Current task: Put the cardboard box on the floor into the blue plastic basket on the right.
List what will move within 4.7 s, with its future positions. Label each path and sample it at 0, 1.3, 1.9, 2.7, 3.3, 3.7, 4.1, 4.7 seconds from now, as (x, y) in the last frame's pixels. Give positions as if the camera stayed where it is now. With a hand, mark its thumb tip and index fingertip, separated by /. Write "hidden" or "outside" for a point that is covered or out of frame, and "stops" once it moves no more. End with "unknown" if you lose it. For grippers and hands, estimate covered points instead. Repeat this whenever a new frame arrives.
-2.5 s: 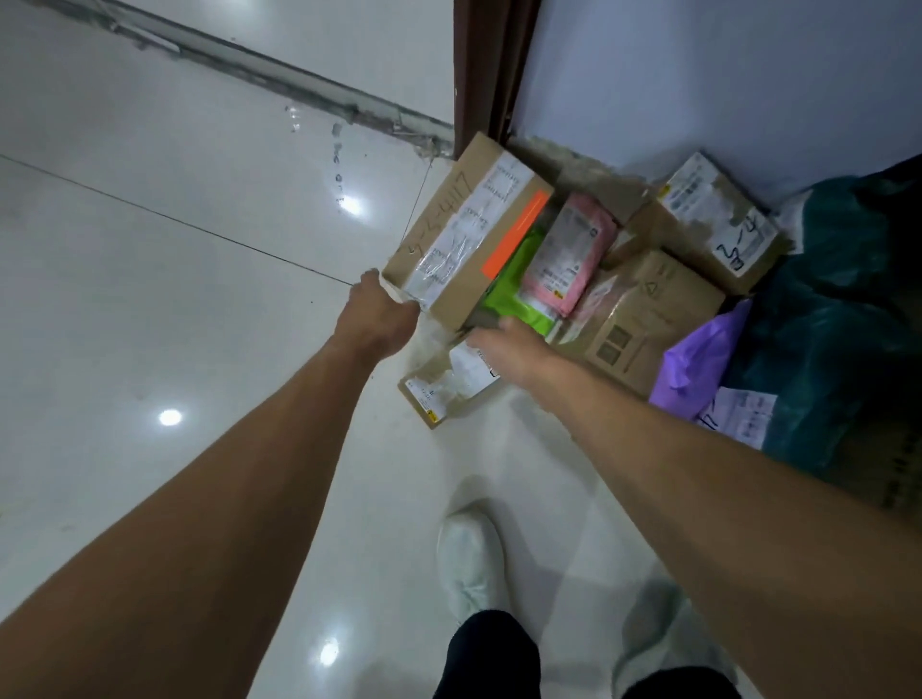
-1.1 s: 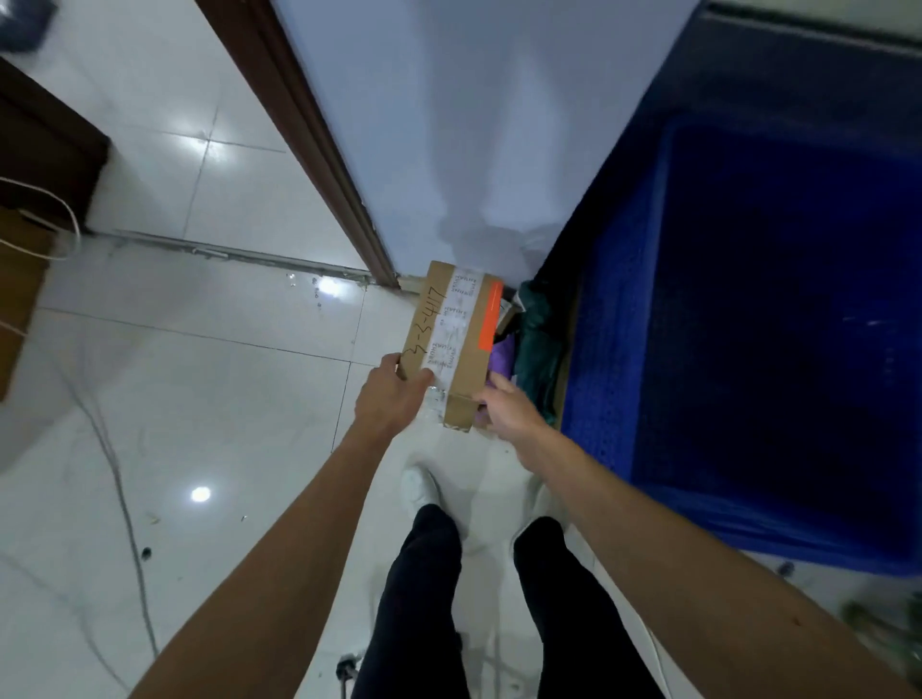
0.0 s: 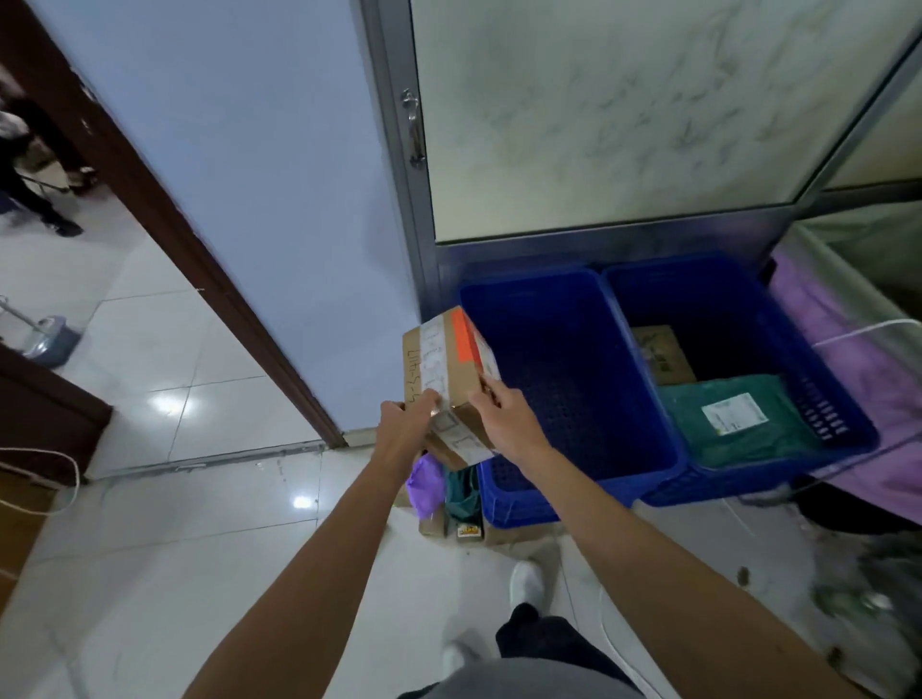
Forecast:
cardboard box with orange patch: (451, 380) (672, 374) (706, 327) (729, 297) (709, 333) (704, 346) stops
left hand: (440, 398)/(436, 415) (687, 374)/(662, 394) (704, 338)/(707, 345) (735, 311)/(727, 308) (716, 346)/(704, 347) (700, 363)/(693, 366) (692, 368)/(689, 364) (713, 349)/(701, 350)
right hand: (467, 390)/(465, 377) (748, 397)/(738, 385) (771, 327)/(756, 330) (774, 313)/(771, 304) (741, 348)/(743, 331) (725, 364)/(723, 346) (717, 375)/(711, 361) (747, 349)/(742, 356)

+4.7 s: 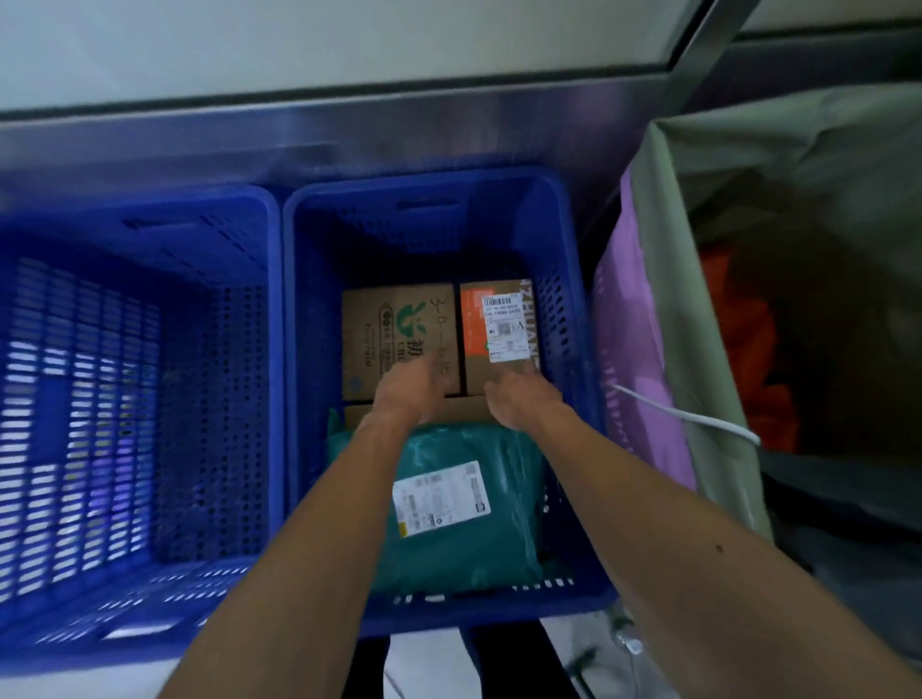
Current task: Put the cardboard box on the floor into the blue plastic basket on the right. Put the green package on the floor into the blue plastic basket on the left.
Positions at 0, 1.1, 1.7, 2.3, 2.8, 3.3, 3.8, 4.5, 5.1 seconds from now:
dark green package: hidden hidden (140, 472) (140, 472) (140, 472) (140, 472) (139, 463) (141, 465) (0, 507)
left hand: (444, 376)/(437, 369) outside outside outside outside (30, 528)/(44, 518) (108, 514)/(126, 512) (116, 522)/(138, 509) outside/(4, 550)
right hand: (500, 384)/(506, 381) outside outside outside outside (50, 526)/(88, 518) (128, 499)/(170, 472) (131, 488)/(167, 477) outside/(50, 514)

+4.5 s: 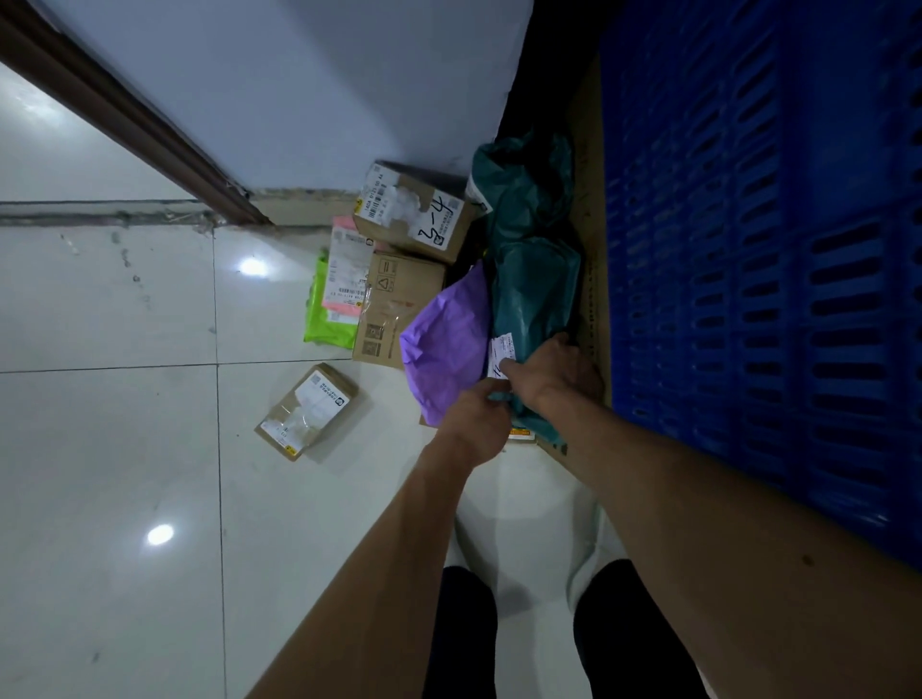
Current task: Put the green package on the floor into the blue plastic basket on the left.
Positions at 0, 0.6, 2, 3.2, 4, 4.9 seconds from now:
dark green package: (532, 320) (568, 348) hidden hidden outside (835, 432)
left hand: (494, 414)/(511, 396) (524, 481)/(520, 450) unknown
right hand: (505, 359)/(557, 346) (526, 414)/(617, 376) unknown

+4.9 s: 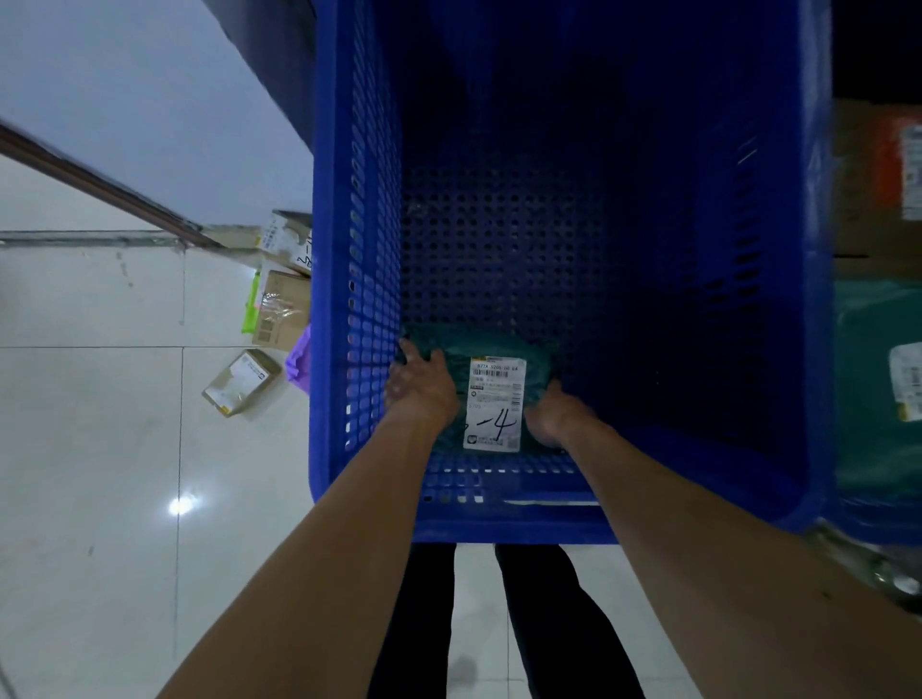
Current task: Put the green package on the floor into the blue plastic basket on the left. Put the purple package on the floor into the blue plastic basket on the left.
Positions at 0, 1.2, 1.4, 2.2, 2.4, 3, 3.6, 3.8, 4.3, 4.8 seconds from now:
dark green package: (481, 392) (486, 416) stops
purple package: (300, 360) (300, 360) (300, 360) (300, 360) (300, 360) (295, 356) (340, 348) (340, 361) (275, 387) (49, 469)
left hand: (433, 395)/(428, 348) (517, 460)/(473, 368) (479, 469)/(436, 365) (11, 476)/(71, 450) (145, 447)/(172, 434) (291, 392)/(290, 378) (328, 391)/(341, 395) (324, 403)/(336, 382) (257, 423)/(270, 413) (41, 471)/(99, 488)
right hand: (529, 407)/(559, 378) (547, 440)/(568, 399) (506, 445)/(544, 413) (152, 423)/(216, 423) (211, 419)/(275, 416) (298, 380)/(344, 372) (347, 366)/(363, 371) (355, 371)/(372, 372) (302, 399)/(315, 401) (106, 493)/(111, 482)

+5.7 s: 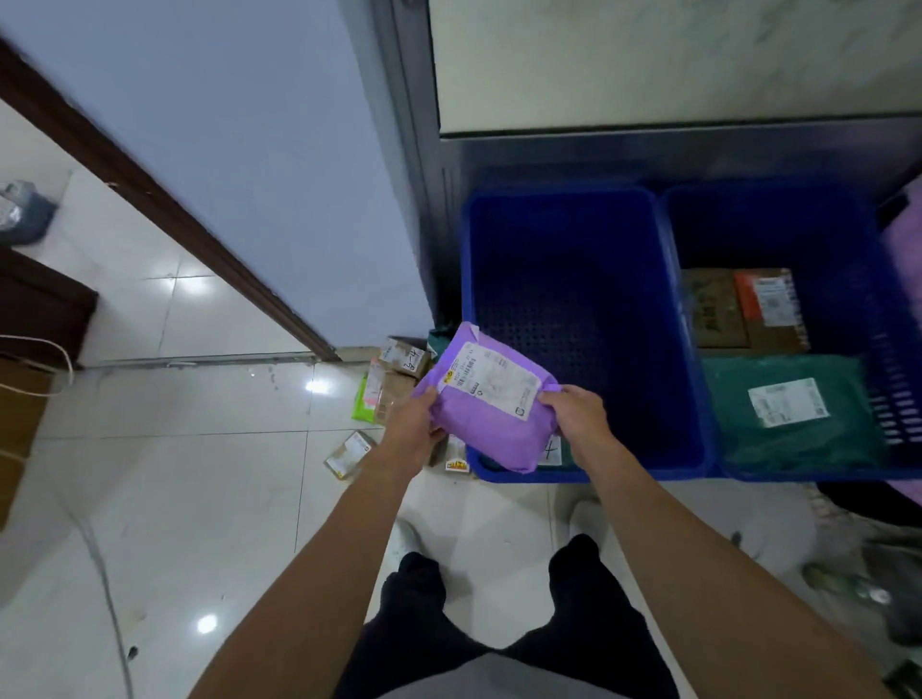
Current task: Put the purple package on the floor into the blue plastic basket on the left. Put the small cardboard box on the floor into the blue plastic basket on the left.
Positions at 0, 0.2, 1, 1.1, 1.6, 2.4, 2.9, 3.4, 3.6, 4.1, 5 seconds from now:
purple package: (490, 396) (566, 388) (567, 394) (556, 399) (534, 430) stops
left hand: (436, 392)/(444, 383) (518, 404)/(520, 389) (520, 390)/(519, 388) (509, 396)/(506, 391) (497, 435)/(486, 407) (506, 435)/(490, 426) (552, 456)/(527, 436) (563, 440)/(544, 423) (535, 441)/(507, 415) (400, 472)/(385, 458) (313, 505)/(310, 497)
right hand: (540, 399)/(539, 395) (605, 376)/(599, 386) (618, 407)/(617, 407) (606, 414)/(603, 416) (583, 434)/(582, 436) (552, 416)/(556, 412) (565, 434)/(575, 427) (585, 460)/(590, 437) (565, 456)/(569, 433) (447, 468)/(455, 466) (355, 483)/(358, 485)

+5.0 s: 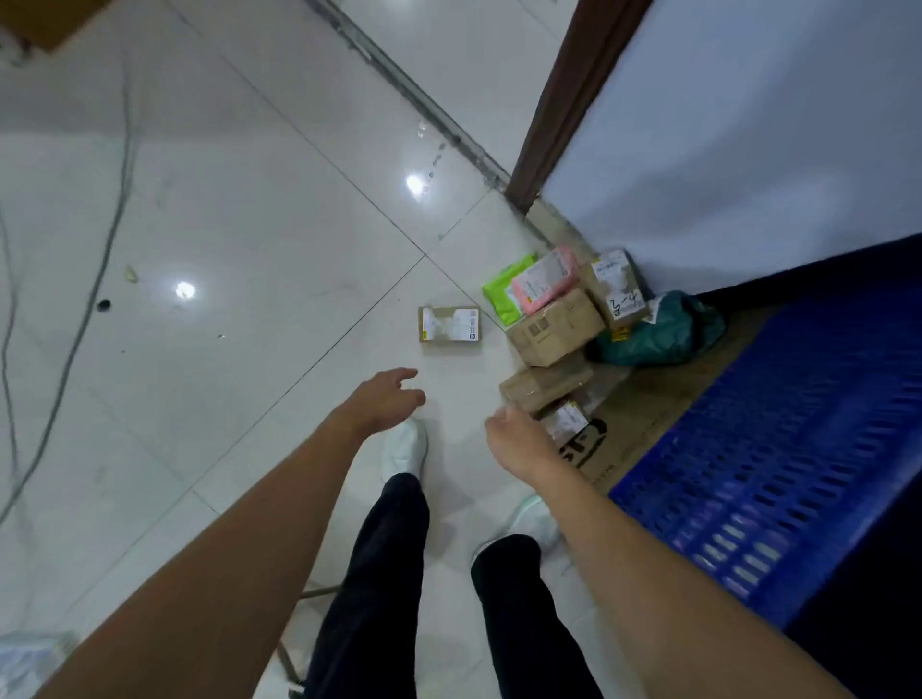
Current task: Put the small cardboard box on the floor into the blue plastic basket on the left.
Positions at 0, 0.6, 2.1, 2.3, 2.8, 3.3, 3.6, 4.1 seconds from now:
small flat cardboard box with white label: (449, 324) (450, 324) (620, 332) (825, 405) outside outside outside outside
left hand: (423, 399)/(417, 373) (426, 336)/(415, 323) (544, 334)/(577, 287) (792, 390)/(848, 344) outside outside outside outside
right hand: (494, 424)/(499, 433) (471, 336)/(484, 328) (724, 402)/(711, 356) outside outside outside outside outside

